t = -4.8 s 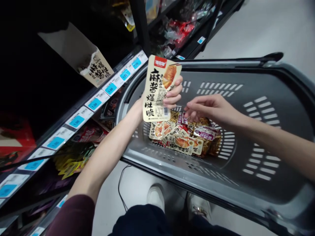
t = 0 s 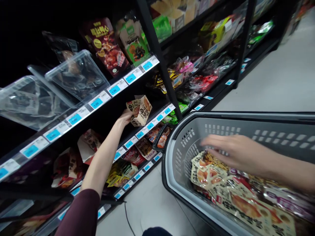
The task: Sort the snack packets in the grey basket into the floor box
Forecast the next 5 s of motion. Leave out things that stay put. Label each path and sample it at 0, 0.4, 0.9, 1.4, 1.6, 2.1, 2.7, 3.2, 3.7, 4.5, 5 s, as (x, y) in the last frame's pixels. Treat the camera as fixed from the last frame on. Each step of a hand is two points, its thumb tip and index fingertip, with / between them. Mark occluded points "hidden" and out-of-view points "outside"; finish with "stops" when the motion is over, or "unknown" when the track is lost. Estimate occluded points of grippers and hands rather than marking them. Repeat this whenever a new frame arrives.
cream snack packet with red logo: (134, 108) (129, 111) (126, 108) (128, 109) (131, 108) (125, 115) (126, 116) (132, 119) (122, 112) hidden hidden
left hand: (137, 106)/(138, 108) (132, 109)/(132, 110) (129, 105)/(129, 107) (131, 113)/(116, 99) (131, 110)/(118, 97) (127, 117)/(117, 107) (128, 117)/(121, 112) (134, 120)/(135, 116) (116, 112)/(121, 108) (129, 114)/(132, 113) unknown
right hand: (207, 147)/(199, 148) (142, 121)/(136, 118) (140, 122)/(138, 122) unknown

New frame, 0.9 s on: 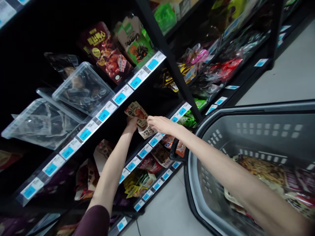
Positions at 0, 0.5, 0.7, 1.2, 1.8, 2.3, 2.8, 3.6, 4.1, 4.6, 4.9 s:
cream snack packet with red logo: (136, 113) (137, 113) (141, 113) (136, 120) (137, 122) (143, 124) (132, 118) hidden hidden hidden hidden
stack of cream snack packets: hidden hidden hidden hidden hidden hidden hidden (150, 120) (154, 116) (158, 117) (154, 115)
left hand: (139, 110)/(139, 112) (142, 117)/(125, 106) (141, 115)/(127, 103) (138, 122)/(127, 114) (139, 123)/(131, 117) (145, 125)/(146, 121) (126, 119)/(131, 114) (139, 121)/(142, 119) unknown

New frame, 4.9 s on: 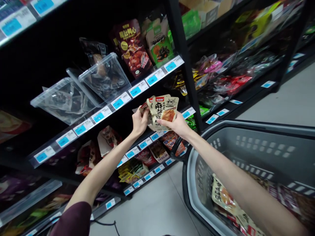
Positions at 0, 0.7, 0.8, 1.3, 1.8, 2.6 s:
open cream cardboard display box: (148, 121) (145, 116) (146, 116) (139, 131) (176, 195) (160, 194)
stack of cream snack packets: (162, 112) (172, 108) (175, 106) (182, 102) (163, 149) (160, 150)
left hand: (147, 107)/(148, 108) (157, 112)/(157, 110) (159, 121)/(157, 116) (145, 151)/(147, 149) (174, 227)/(182, 226) (157, 159)/(158, 152)
right hand: (157, 121)/(161, 112) (164, 117)/(166, 108) (166, 115)/(169, 107) (173, 115)/(174, 107) (158, 149)/(151, 141) (154, 162)/(164, 147)

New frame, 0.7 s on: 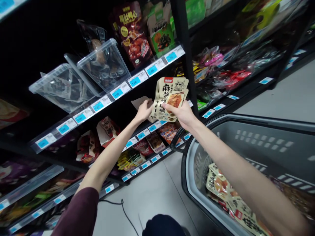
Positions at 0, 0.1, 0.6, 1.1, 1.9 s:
open cream cardboard display box: (144, 107) (145, 107) (138, 121) (170, 181) (155, 178)
stack of cream snack packets: (170, 99) (173, 97) (180, 93) (160, 138) (157, 140)
left hand: (156, 104)/(155, 102) (157, 113)/(155, 108) (142, 140)/(144, 139) (166, 207)/(174, 206) (154, 148)/(155, 142)
right hand: (162, 107)/(164, 100) (164, 106)/(167, 99) (170, 105)/(172, 99) (155, 138)/(149, 131) (151, 150)/(161, 138)

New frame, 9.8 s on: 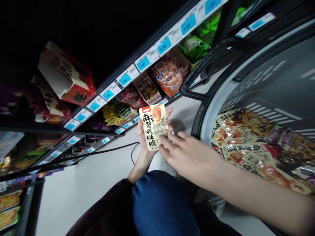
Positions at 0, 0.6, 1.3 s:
cream snack packet with red logo: (155, 127) (164, 130) (165, 131)
left hand: (139, 119)/(164, 114) (146, 123)/(147, 117) (166, 130)/(163, 128)
right hand: (167, 151)/(161, 148) (173, 153)/(169, 153) (177, 160)/(171, 152)

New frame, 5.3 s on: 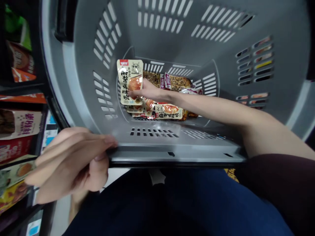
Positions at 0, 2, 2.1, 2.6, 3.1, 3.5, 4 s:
cream snack packet with red logo: (130, 82) (93, 18) (97, 30) (55, 88) outside (45, 108) (54, 108)
left hand: (107, 154)/(114, 140) (108, 142)/(83, 127) (112, 144)/(41, 119) (114, 149)/outside outside/(10, 113) (7, 131)/(60, 130) (21, 134)/(65, 140)
right hand: (131, 96)/(134, 94) (98, 97)/(89, 85) (96, 98)/(90, 83) (97, 150)/(37, 135) (73, 149)/(39, 121) (76, 127)/(100, 136) (89, 129)/(119, 146)

